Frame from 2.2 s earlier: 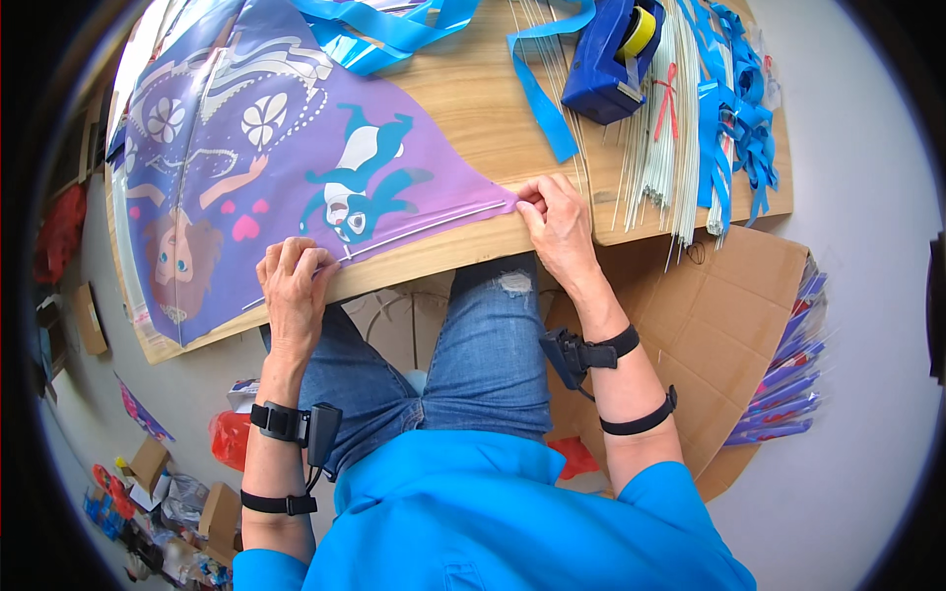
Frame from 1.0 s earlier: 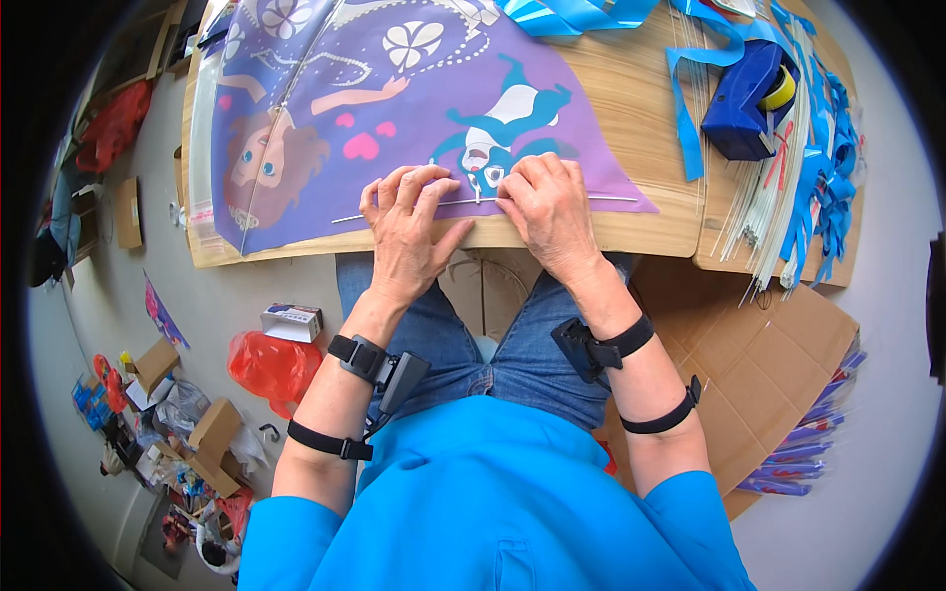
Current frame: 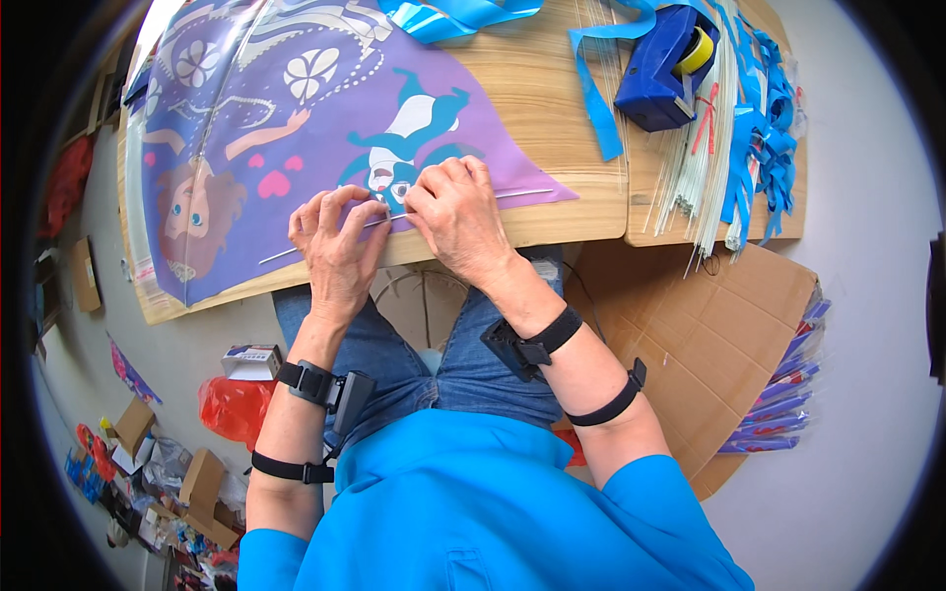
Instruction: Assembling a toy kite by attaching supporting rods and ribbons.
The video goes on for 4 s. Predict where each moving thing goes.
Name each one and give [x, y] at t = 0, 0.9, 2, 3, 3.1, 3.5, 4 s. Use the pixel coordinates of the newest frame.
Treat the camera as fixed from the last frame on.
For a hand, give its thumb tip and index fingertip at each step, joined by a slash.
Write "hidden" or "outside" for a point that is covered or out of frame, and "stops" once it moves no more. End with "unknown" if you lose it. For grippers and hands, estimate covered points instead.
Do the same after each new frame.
left hand: [383, 226]/[382, 209] [388, 226]/[385, 209] [394, 224]/[390, 206] [396, 243]/[375, 195] stops

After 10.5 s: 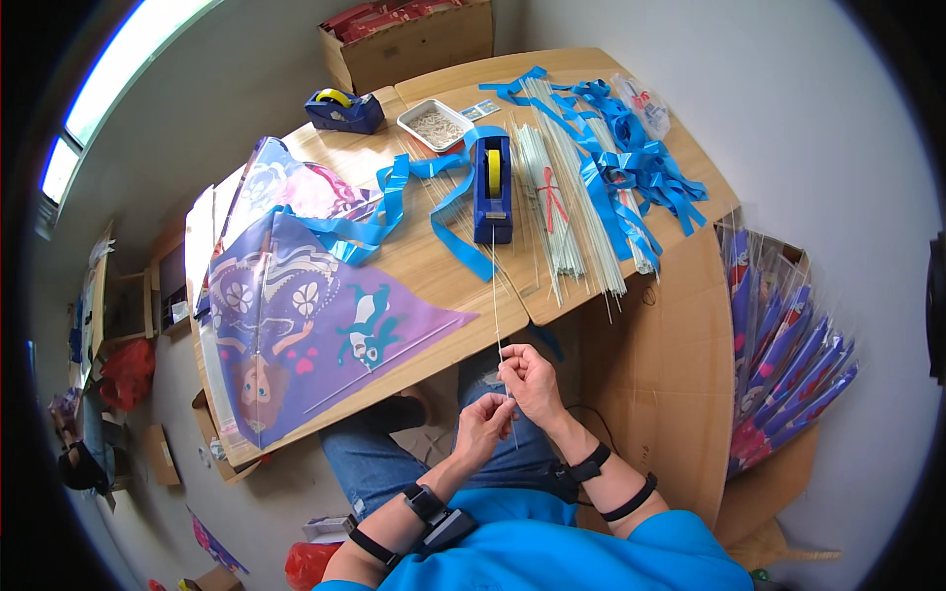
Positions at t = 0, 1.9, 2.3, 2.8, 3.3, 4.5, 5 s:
thin white rod: [498, 325] [508, 343] [514, 356] [454, 347] [444, 231] stops
strip of clear tape: hidden [527, 399] [536, 414] [532, 377] [513, 345] [501, 343] [501, 333]
left hand: [511, 401]/[515, 407] [523, 382]/[525, 386] [529, 381]/[531, 385] [480, 374]/[483, 378] [505, 232]/[496, 241] [501, 245]/[499, 244] [484, 240]/[488, 243]
right hand: [505, 364]/[505, 354] [534, 436]/[543, 428] [543, 461]/[559, 450] [549, 463]/[550, 461] [517, 490]/[520, 485] [490, 421]/[506, 415] [497, 417]/[505, 418]

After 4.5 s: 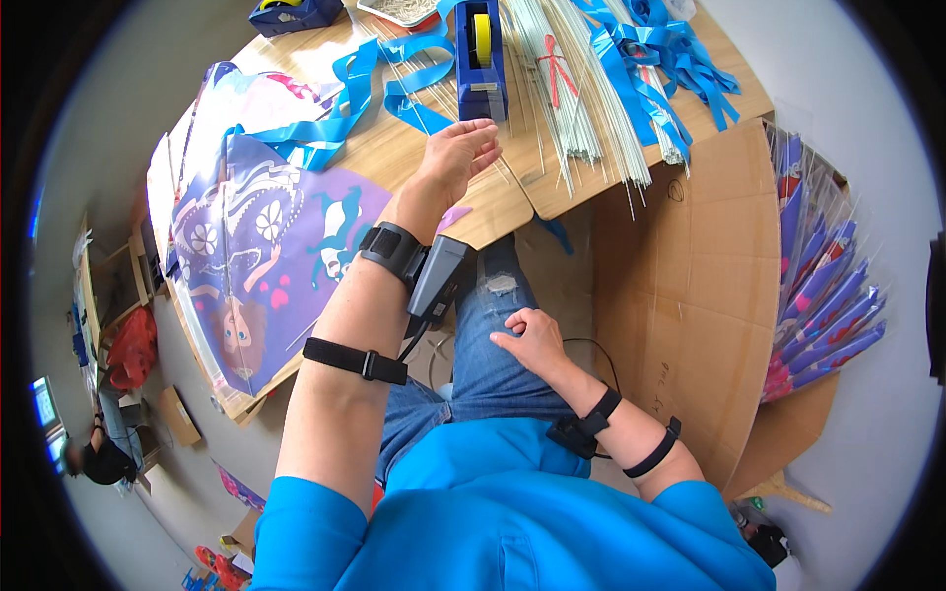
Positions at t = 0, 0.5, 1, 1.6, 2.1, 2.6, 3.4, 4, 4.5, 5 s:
strip of clear tape: [500, 244] [499, 231] [494, 241] [512, 259] [501, 247] [515, 255] [511, 271] [511, 268] [508, 256] [511, 247]
left hand: [493, 126]/[492, 124] [471, 121]/[477, 123] [463, 122]/[470, 125] [464, 136]/[473, 149] [488, 99]/[487, 111] [486, 120]/[483, 122] [527, 375]/[525, 375] [527, 365]/[525, 363] [486, 126]/[469, 127] [491, 104]/[488, 111]
right hand: [492, 335]/[511, 326] [499, 330]/[509, 331] [504, 347]/[508, 347] [518, 418]/[520, 415] [511, 437]/[509, 434] [531, 406]/[532, 407] [536, 399]/[535, 393] [535, 390]/[532, 387] [525, 389]/[521, 387] [525, 387]/[522, 388]

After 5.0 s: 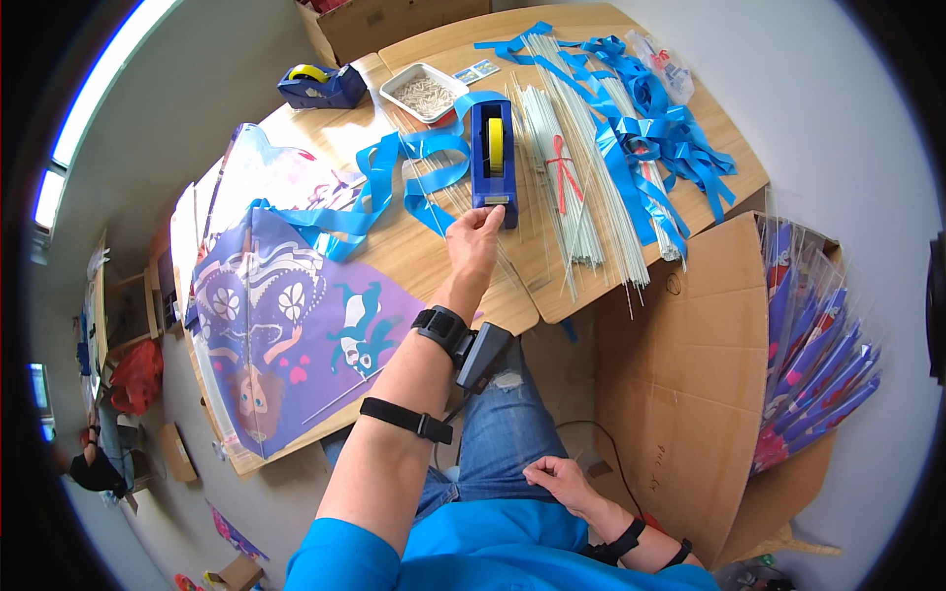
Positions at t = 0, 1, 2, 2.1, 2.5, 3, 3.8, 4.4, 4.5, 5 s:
strip of clear tape: [517, 347] [405, 459] [337, 471] [337, 473] [342, 485] [327, 480] [324, 473] [317, 483] [317, 486] [351, 472]
left hand: [502, 209]/[499, 215] [310, 486]/[302, 480] [275, 530]/[269, 525] [276, 531]/[270, 526] [277, 531]/[272, 527] [256, 524]/[249, 516] [246, 517]/[240, 510] [247, 529]/[245, 525] [253, 530]/[251, 527] [286, 519]/[284, 517]
right hand: [527, 472]/[524, 472] [528, 455]/[532, 446] [419, 404]/[439, 431] [418, 411]/[440, 437] [423, 429]/[435, 446] [416, 441]/[426, 447] [420, 421]/[425, 430] [394, 434]/[404, 437] [393, 435]/[402, 436] [424, 409]/[430, 409]

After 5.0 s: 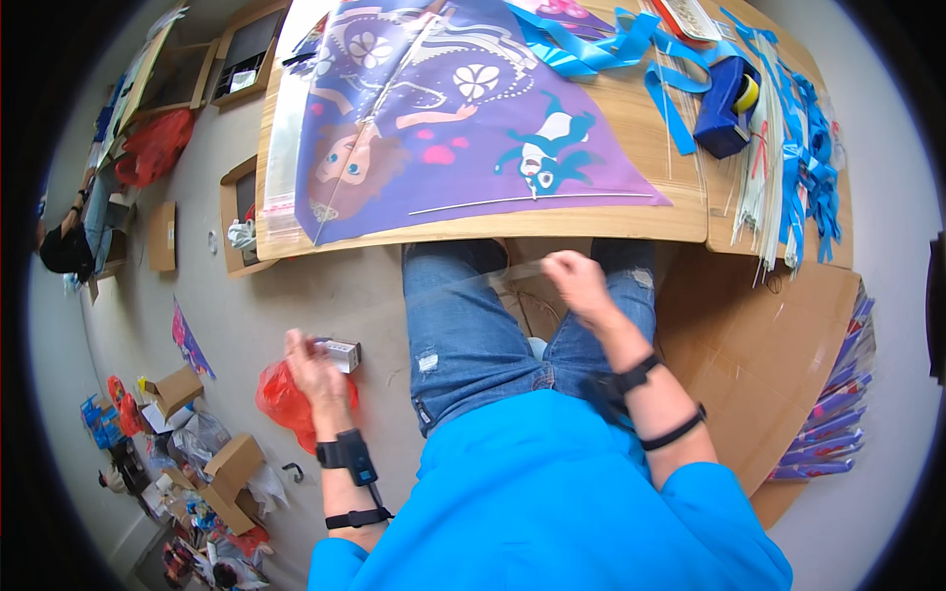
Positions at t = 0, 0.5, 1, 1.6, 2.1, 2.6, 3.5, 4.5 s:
strip of clear tape: [426, 298] [555, 322] [544, 293] [531, 210] [528, 208] [529, 209] [530, 208] [540, 210]
left hand: [297, 333]/[294, 330] [439, 310]/[428, 303] [402, 290]/[404, 286] [360, 231]/[362, 225] [362, 217]/[364, 215] [370, 216]/[373, 214] [383, 216]/[383, 214] [400, 218]/[396, 218]
right hand: [552, 263]/[551, 267] [686, 328]/[681, 334] [695, 292]/[693, 294] [670, 209]/[673, 212] [663, 202]/[667, 206] [660, 202]/[666, 208] [664, 204]/[670, 209] [672, 206]/[676, 209]

